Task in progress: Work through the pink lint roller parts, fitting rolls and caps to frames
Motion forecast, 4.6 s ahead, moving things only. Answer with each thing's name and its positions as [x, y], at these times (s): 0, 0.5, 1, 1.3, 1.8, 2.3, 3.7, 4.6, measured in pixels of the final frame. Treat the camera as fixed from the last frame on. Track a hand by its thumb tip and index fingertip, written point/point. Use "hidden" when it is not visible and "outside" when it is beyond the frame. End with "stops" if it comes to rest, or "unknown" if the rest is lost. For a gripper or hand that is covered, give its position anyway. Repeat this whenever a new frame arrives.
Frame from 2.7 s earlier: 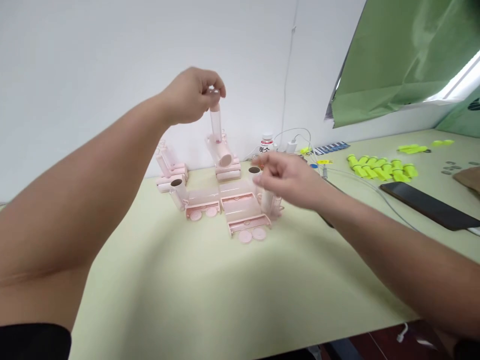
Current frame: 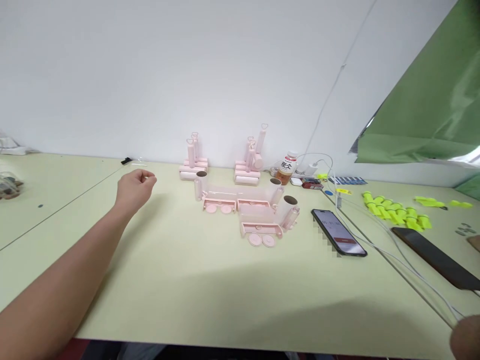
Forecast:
left hand: [154, 179]/[154, 179] [157, 190]/[157, 190] [162, 193]/[163, 194] [172, 202]/[170, 204] [175, 204]/[172, 206] stops

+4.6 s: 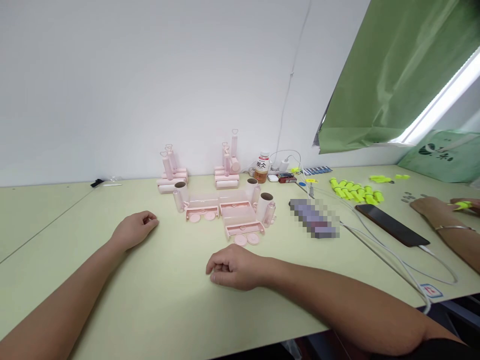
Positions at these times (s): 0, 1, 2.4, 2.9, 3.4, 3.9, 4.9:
pink lint roller frame: [170, 181] [170, 181] [174, 175] [179, 196] [160, 209] [136, 209] [155, 211]
translucent pink handle with heart tip: [167, 166] [167, 166] [160, 160] [132, 183] [111, 212] [94, 200] [121, 199]
translucent roller cover: [169, 188] [169, 188] [173, 182] [198, 200] [233, 207] [195, 230] [197, 224]
white lint roll: hidden hidden hidden [195, 202] [178, 212] [150, 213] [165, 217]
left hand: [157, 221]/[155, 224] [157, 221]/[155, 224] [172, 168]/[165, 171] [168, 190]/[168, 189] [154, 207]/[154, 222] [125, 197]/[126, 208] [149, 196]/[152, 209]
right hand: [215, 281]/[208, 280] [215, 281]/[209, 280] [212, 279]/[206, 276] [211, 259]/[208, 225] [220, 220]/[221, 208] [198, 240]/[202, 226] [188, 234]/[187, 214]

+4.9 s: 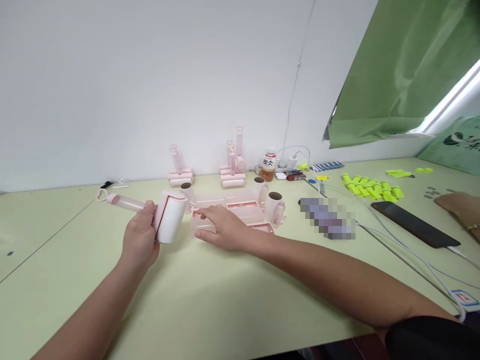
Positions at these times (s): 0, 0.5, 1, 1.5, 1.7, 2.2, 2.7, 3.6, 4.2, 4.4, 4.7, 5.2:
pink lint roller frame: [161, 214] [208, 233] [208, 245] [208, 258] [205, 254] [203, 253] [203, 244] [196, 248] [161, 249] [164, 219] [175, 222] [169, 227]
translucent pink handle with heart tip: [127, 203] [185, 216] [181, 242] [175, 274] [173, 277] [169, 270] hidden hidden hidden hidden [145, 232] [146, 234]
white lint roll: [172, 219] [219, 242] [219, 261] [219, 257] [217, 258] [215, 256] [220, 251] stops
left hand: [155, 199]/[159, 211] [189, 237]/[183, 253] [218, 267]/[230, 258] [209, 260]/[209, 246] [207, 265]/[207, 250] [199, 259]/[201, 254] [209, 251]/[203, 245] [211, 253]/[217, 231] [162, 238]/[174, 238] [167, 237]/[175, 241] [178, 241]/[185, 247] [222, 251]/[221, 226]
right hand: [195, 236]/[194, 216] [206, 250]/[209, 234] [214, 282]/[211, 263] [212, 275]/[219, 261] [211, 276]/[214, 257] [210, 271]/[211, 251] [211, 264]/[215, 245] [210, 269]/[212, 247] [213, 263]/[213, 244] [212, 263]/[211, 241] [210, 269]/[207, 241] [210, 267]/[209, 243]

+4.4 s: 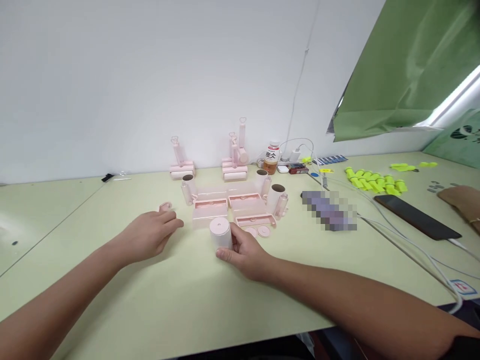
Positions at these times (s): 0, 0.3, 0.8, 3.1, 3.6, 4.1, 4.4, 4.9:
pink lint roller frame: [166, 210] [176, 213] [171, 217] stops
white lint roll: [221, 236] [219, 240] [221, 239] [198, 214] [211, 225] [214, 226] [215, 229] [228, 222]
round pink end cap: [220, 225] [213, 231] [214, 230] [174, 207] [186, 212] [187, 212] [186, 216] [193, 223]
round pink end cap: hidden hidden hidden [220, 220] [231, 237] [234, 238] [235, 244] [242, 255]
left hand: [169, 228]/[177, 231] [180, 231]/[187, 237] [224, 241]/[223, 217] [179, 200]/[188, 200] [199, 210]/[192, 209] [203, 212]/[194, 210] [206, 216]/[192, 211] [206, 218]/[205, 231]

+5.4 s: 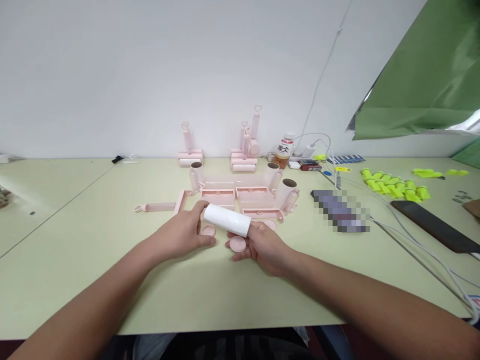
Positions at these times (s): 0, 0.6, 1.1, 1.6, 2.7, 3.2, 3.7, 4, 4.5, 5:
pink lint roller frame: [179, 203] [179, 203] [179, 203] [179, 203] [149, 172] [232, 235] [237, 244] [232, 247] [221, 247] [217, 215]
translucent pink handle with heart tip: [157, 207] [157, 207] hidden hidden [137, 182] [216, 233] [222, 241] [196, 212] [180, 236] [187, 219]
white lint roll: [227, 220] [213, 201] [187, 195] stops
round pink end cap: [238, 244] [230, 233] [222, 237] [222, 236] [223, 227] hidden hidden hidden [223, 231] [223, 231]
left hand: [214, 239]/[211, 220] [198, 195]/[192, 204] [182, 190]/[174, 193] [184, 192]/[177, 192] [150, 192]/[141, 192] [222, 239]/[227, 231] [229, 248]/[228, 247] [210, 226]/[214, 218] [193, 255]/[183, 253] [199, 229]/[184, 230]
right hand: [234, 223]/[227, 225] [234, 228]/[226, 223] [227, 266]/[213, 244] [227, 283]/[211, 263] [220, 266]/[209, 244] [234, 232]/[224, 236] [233, 236]/[234, 269] [226, 244]/[239, 263] [231, 234]/[229, 237] [207, 294]/[204, 250]

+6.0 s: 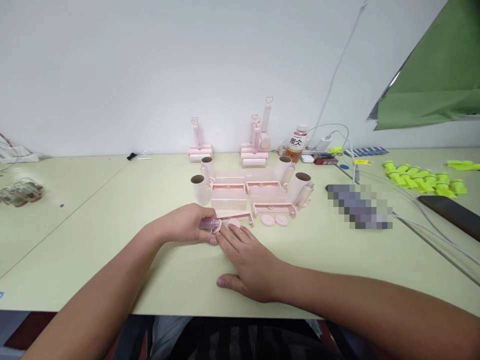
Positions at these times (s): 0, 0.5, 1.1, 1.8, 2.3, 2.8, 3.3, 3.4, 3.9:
translucent pink handle with heart tip: [209, 224] [209, 224] [207, 219] [210, 218] [209, 222] [210, 222] [208, 219] [208, 219] [220, 240]
left hand: [217, 241]/[209, 230] [218, 234]/[207, 232] [212, 231]/[207, 230] [218, 230]/[206, 227] [216, 234]/[206, 229] [214, 234]/[207, 230] [215, 229]/[207, 228] [214, 229]/[208, 227] [219, 250]/[215, 239]
right hand: [216, 286]/[215, 235] [219, 277]/[217, 232] [220, 276]/[216, 233] [220, 298]/[223, 247] [218, 299]/[215, 249] [215, 296]/[213, 246] [218, 285]/[216, 239] [218, 282]/[217, 238] [221, 260]/[232, 257]

